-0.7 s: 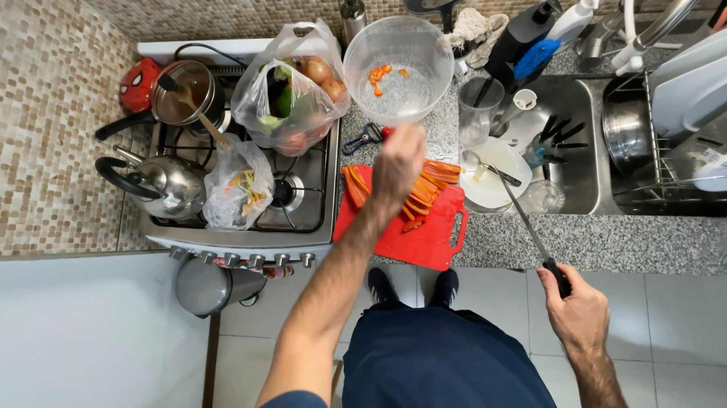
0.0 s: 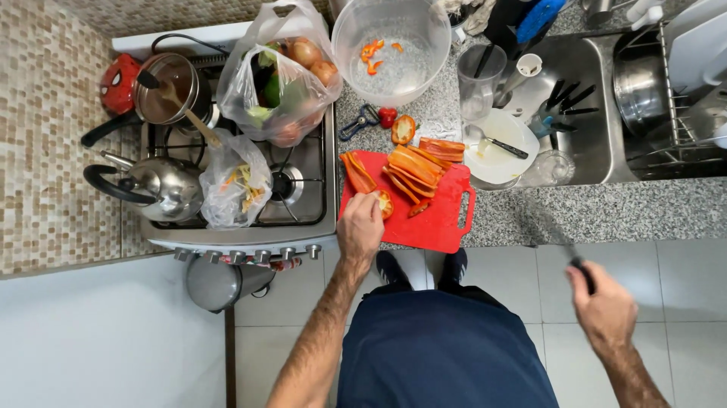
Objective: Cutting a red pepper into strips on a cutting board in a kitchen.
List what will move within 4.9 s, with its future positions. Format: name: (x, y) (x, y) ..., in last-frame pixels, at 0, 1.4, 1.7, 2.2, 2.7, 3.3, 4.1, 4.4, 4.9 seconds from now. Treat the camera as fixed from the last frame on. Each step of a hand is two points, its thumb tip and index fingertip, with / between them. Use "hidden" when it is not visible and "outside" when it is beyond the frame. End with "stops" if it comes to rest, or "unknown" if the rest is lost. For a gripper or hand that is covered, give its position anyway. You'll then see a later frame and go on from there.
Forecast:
large black-handled kitchen knife: (562, 240) (501, 240) (502, 238) (499, 235) (503, 231) (496, 233) (491, 232) (494, 234) (488, 230)
small red pepper strip: (419, 207) (457, 225) (457, 225) (452, 224) (448, 224) stops
left hand: (375, 202)/(377, 195) (465, 228)/(450, 220) (464, 229)/(450, 221) (462, 227)/(449, 219) (463, 223)/(445, 219) (458, 226)/(447, 220) stops
right hand: (573, 272)/(581, 263) (535, 265)/(534, 263) (539, 259)/(539, 257) (529, 254)/(539, 251) (540, 251)/(555, 252) (529, 251)/(544, 251) (529, 252)/(541, 252) (528, 252)/(543, 251) (522, 249)/(536, 247)

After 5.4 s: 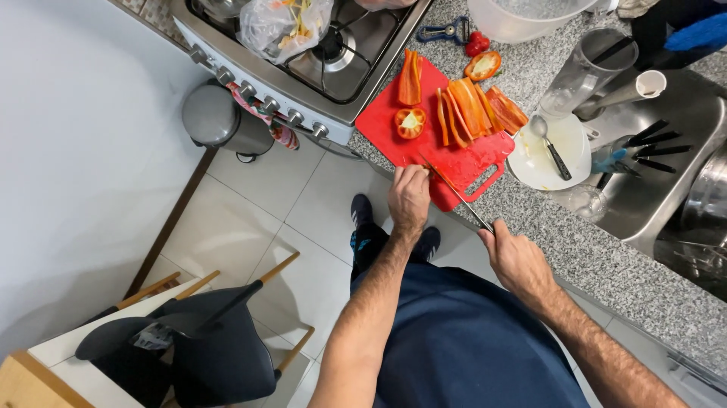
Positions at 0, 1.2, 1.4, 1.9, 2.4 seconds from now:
large black-handled kitchen knife: (465, 203) (530, 146) (544, 40) outside (571, 48)
small red pepper strip: (427, 167) (501, 107) outside outside outside
left hand: (428, 171)/(430, 173) (437, 122)/(437, 113) (507, 24)/(514, 18) outside (435, 8)/(435, 3)
right hand: (481, 233)/(494, 243) (539, 177)/(572, 175) (547, 81)/(575, 86) (559, 35)/(583, 28) (565, 98)/(589, 107)

